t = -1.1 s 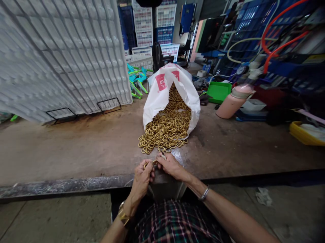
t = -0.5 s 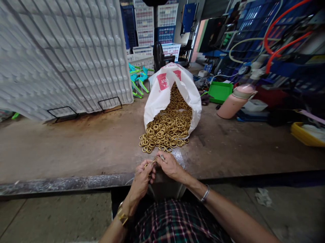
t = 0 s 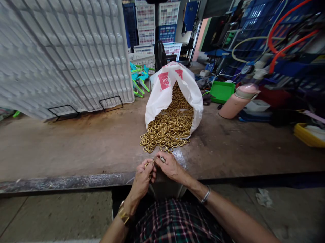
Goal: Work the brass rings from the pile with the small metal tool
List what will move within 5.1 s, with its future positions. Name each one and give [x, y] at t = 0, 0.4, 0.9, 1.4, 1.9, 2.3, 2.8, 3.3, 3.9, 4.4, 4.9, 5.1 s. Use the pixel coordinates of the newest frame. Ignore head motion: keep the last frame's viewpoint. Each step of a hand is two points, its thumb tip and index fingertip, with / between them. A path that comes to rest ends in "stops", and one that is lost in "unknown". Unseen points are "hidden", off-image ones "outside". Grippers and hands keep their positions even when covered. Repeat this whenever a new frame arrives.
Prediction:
small metal snips: [162, 159] [162, 157] [159, 163] [158, 164] [157, 164] [159, 159] [163, 151] [164, 151] [174, 152] [177, 151] [176, 152] [174, 152]
bunch of brass rings: [149, 165] [149, 165] [148, 165] [148, 166] [148, 166] [148, 171] [145, 177] [143, 178] [144, 177] [153, 169] [156, 166] [158, 166]
linked brass ring piece: hidden hidden [168, 154] [168, 154] [168, 154] [168, 154] [164, 159] [160, 163] [167, 170] [169, 171] [171, 162] [173, 162]
left hand: [154, 161]/[155, 165] [153, 161]/[155, 166] [153, 161]/[154, 166] [154, 161]/[154, 166] [154, 161]/[155, 167] [153, 167]/[154, 172] [146, 166]/[149, 165] [144, 165]/[144, 168] [149, 166]/[148, 166] [163, 167]/[163, 163] [163, 163]/[165, 158] [165, 162]/[166, 158]
right hand: [156, 157]/[156, 162] [156, 157]/[156, 163] [162, 166]/[157, 164] [163, 167]/[157, 163] [162, 166]/[157, 164] [164, 164]/[161, 161] [166, 151]/[164, 148] [166, 153]/[165, 150] [170, 153]/[169, 153] [169, 154]/[169, 154] [167, 157]/[167, 157] [166, 157]/[168, 158]

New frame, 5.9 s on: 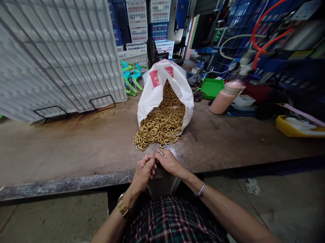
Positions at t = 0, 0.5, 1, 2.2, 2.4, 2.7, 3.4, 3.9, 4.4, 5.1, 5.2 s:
small metal snips: [160, 153] [160, 152] [156, 160] [157, 154] [158, 153] [157, 156] [158, 156] [157, 154] [157, 153] [153, 164] [153, 165]
bunch of brass rings: [151, 169] [148, 170] [148, 170] [146, 173] [144, 172] [144, 172] [146, 172] [146, 171] [145, 171] stops
left hand: [156, 158]/[156, 160] [153, 157]/[152, 162] [151, 157]/[151, 162] [148, 161]/[148, 166] [144, 158]/[147, 163] [146, 159]/[146, 164] [149, 159]/[149, 163] [150, 162]/[148, 164] [149, 163]/[147, 166] [148, 163]/[144, 168] [148, 163]/[144, 169]
right hand: [155, 153]/[158, 160] [154, 152]/[157, 159] [159, 161]/[154, 161] [154, 155]/[152, 158] [150, 157]/[151, 163] [151, 159]/[150, 162] [152, 156]/[148, 155] [150, 154]/[147, 157] [150, 153]/[149, 158] [156, 164]/[151, 163] [155, 163]/[151, 163]

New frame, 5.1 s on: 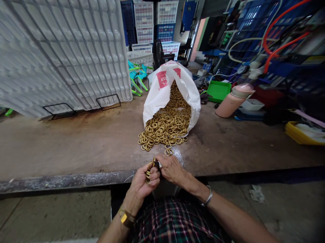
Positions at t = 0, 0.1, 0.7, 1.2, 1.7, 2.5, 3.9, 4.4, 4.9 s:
small metal snips: [158, 165] [158, 166] [169, 155] [164, 163] [161, 168] [157, 169] [172, 152] [171, 158] [167, 157]
right hand: [161, 165]/[156, 164] [160, 164]/[157, 164] [161, 154]/[158, 156] [156, 162]/[154, 165] [163, 168]/[159, 168] [161, 167]/[158, 165] [175, 155]/[171, 150] [170, 160]/[165, 156] [162, 156]/[161, 158]

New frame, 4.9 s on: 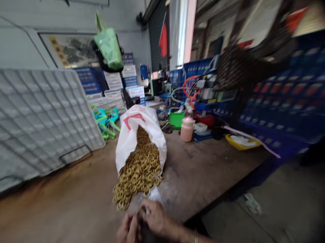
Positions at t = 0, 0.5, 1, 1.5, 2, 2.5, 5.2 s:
small metal snips: [147, 211] [147, 206] [144, 210] [142, 220] [139, 227] [142, 215] [144, 206]
linked brass ring piece: [143, 208] [138, 214] [133, 222] [129, 229] [129, 226] [129, 232] hidden
left hand: [140, 211]/[141, 216] [139, 214]/[140, 216] [133, 223]/[136, 229] [129, 227]/[132, 234] [130, 228]/[135, 234] [131, 233]/[134, 241] unknown
right hand: [141, 212]/[140, 215] [141, 208]/[142, 213] [137, 214]/[137, 221] [141, 223]/[136, 226] [142, 226]/[138, 226] [148, 218]/[143, 216] [139, 211]/[136, 209]

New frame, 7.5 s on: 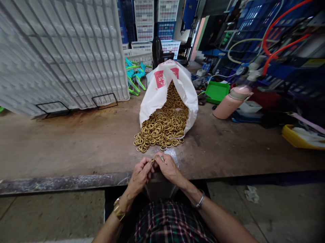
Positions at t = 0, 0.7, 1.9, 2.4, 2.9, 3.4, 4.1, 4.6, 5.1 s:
small metal snips: [161, 159] [152, 165] [151, 143] [159, 155] [158, 158] [157, 155] [159, 154] [159, 158] [161, 158]
small bunch of brass rings: [152, 161] [149, 162] [138, 177] [143, 156] [146, 160] [148, 161] [149, 165] [150, 168] [149, 171]
left hand: [153, 161]/[153, 166] [149, 162]/[149, 168] [139, 167]/[140, 169] [143, 156]/[142, 154] [146, 158]/[147, 162] [149, 159]/[151, 164] [152, 160]/[151, 163] [152, 163]/[153, 165] [152, 165]/[154, 164]
right hand: [156, 156]/[155, 162] [155, 167]/[151, 163] [150, 144]/[149, 140] [151, 153]/[149, 155] [151, 157]/[149, 160] [151, 155]/[151, 160] [153, 155]/[152, 160] [152, 158]/[153, 164] [154, 158]/[154, 166]

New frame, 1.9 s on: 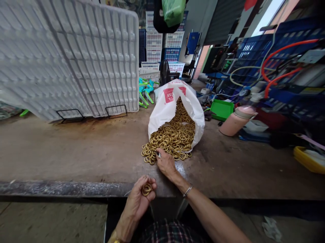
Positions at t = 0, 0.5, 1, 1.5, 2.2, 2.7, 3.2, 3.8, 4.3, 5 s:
small metal snips: [158, 155] [167, 167] [167, 170] [165, 167] [167, 166] [168, 171] [170, 170] [169, 170] [167, 169] [157, 158]
small bunch of brass rings: [147, 189] [152, 166] [155, 171] [156, 172] [158, 177] [159, 180] [159, 183] [158, 183] [152, 188] [145, 186]
left hand: [148, 178]/[148, 180] [153, 166]/[150, 165] [156, 169]/[156, 173] [158, 170]/[160, 176] [162, 172]/[159, 175] [162, 175]/[162, 177] [162, 176]/[163, 176] [160, 177]/[161, 182] [155, 174]/[156, 179] [147, 174]/[149, 173]
right hand: [158, 155]/[156, 152] [160, 165]/[157, 166] [160, 169]/[158, 171] [159, 167]/[159, 172] [161, 167]/[160, 172] [161, 170]/[161, 177] [163, 170]/[163, 179] [161, 171]/[161, 178] [161, 168]/[161, 176] [156, 160]/[155, 154]

